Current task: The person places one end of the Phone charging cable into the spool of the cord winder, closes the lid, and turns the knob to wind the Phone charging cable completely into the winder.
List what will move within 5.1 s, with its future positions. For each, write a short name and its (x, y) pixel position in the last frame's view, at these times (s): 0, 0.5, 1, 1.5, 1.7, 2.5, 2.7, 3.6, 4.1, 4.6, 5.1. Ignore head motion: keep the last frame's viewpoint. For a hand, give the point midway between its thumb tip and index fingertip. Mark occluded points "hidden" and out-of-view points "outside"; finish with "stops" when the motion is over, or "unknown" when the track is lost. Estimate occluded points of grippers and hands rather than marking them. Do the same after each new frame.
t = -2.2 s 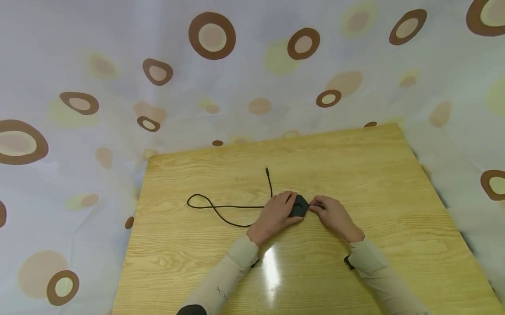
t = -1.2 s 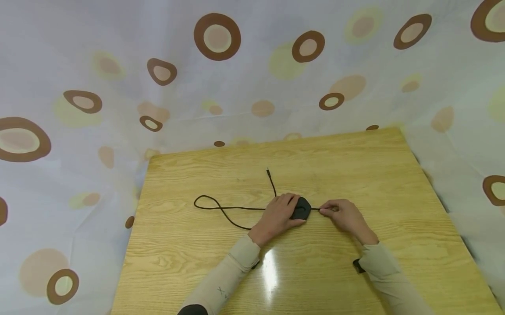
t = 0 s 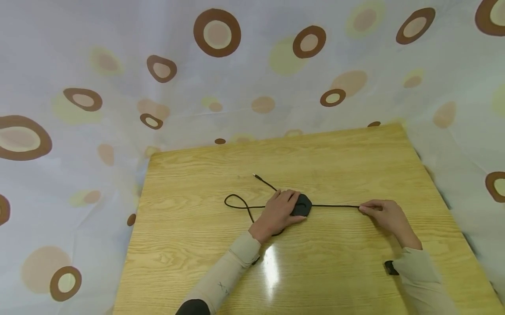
black cord winder: (301, 205) (300, 204) (298, 204) (291, 200) (288, 198) (284, 196) stops
left hand: (307, 203) (306, 203) (305, 202) (298, 199) (295, 196) (291, 194) stops
right hand: (360, 205) (370, 205) (357, 208) (316, 204) (308, 200) (299, 197) (299, 196) (301, 196) (305, 197) (309, 197) (315, 198)

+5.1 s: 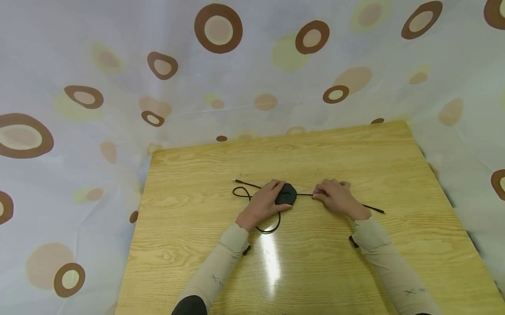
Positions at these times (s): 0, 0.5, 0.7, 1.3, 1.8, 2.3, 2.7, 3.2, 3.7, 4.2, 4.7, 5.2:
black phone charging cable: (245, 196) (248, 194) (248, 194) (251, 193) (250, 192) (246, 192) (246, 192) (249, 190) (252, 189) (255, 188) stops
right hand: (317, 195) (325, 195) (328, 196) (326, 194) (299, 193) (296, 194) (300, 193) (306, 192) (312, 192) (317, 193) stops

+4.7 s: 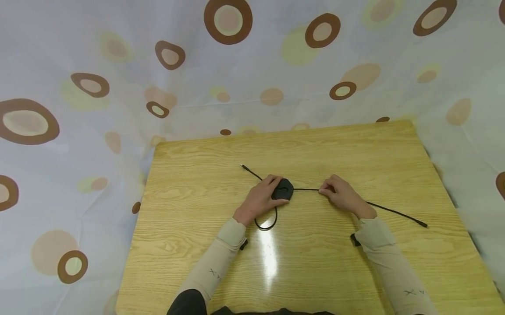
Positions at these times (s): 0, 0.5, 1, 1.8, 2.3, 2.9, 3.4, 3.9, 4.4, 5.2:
black cord winder: (282, 189) (282, 190) (281, 190) (282, 185) (285, 184) (290, 183) (292, 183) (293, 184) (293, 184) (297, 183)
black phone charging cable: (260, 183) (260, 182) (268, 191) (267, 190) (271, 189) (273, 177) (276, 177) (275, 178) (276, 177) (278, 180)
left hand: (290, 187) (287, 187) (265, 200) (264, 196) (270, 200) (260, 203) (246, 194) (248, 191) (253, 189) (244, 184)
right hand: (323, 190) (320, 187) (297, 186) (285, 184) (288, 182) (292, 182) (293, 183) (294, 182) (294, 183) (298, 181)

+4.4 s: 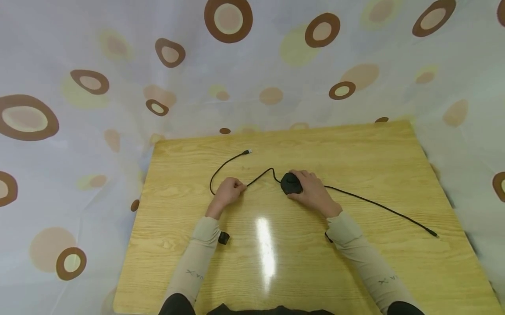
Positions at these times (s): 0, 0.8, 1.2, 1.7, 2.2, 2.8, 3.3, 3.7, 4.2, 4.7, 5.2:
black phone charging cable: (275, 176) (277, 179) (277, 178) (267, 171) (267, 171) (268, 171) (268, 172) (267, 173) (303, 185) (300, 184) (298, 184)
left hand: (252, 187) (243, 182) (264, 177) (302, 180) (302, 181) (301, 181) (301, 182) (300, 182) (296, 183) (292, 183) (289, 183)
right hand: (293, 182) (297, 181) (296, 180) (308, 178) (311, 184) (312, 183) (313, 184) stops

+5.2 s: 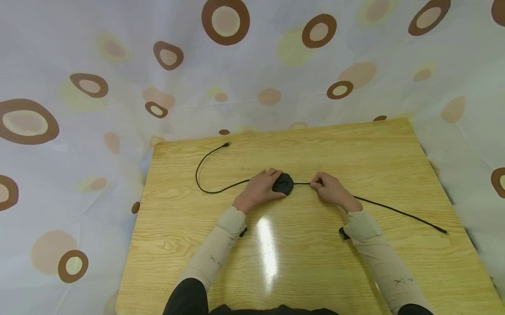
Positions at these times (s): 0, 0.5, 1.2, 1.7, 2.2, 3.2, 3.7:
black cord winder: (282, 184) (278, 183) (276, 182) (276, 182) (274, 182) (280, 156) (274, 151)
black phone charging cable: (297, 183) (293, 183) (289, 183) (289, 183) (289, 183) (266, 155) (265, 163)
left hand: (289, 182) (284, 181) (272, 182) (270, 182) unknown
right hand: (315, 184) (315, 183) (311, 181) (287, 180) (276, 181) (281, 157) (275, 151)

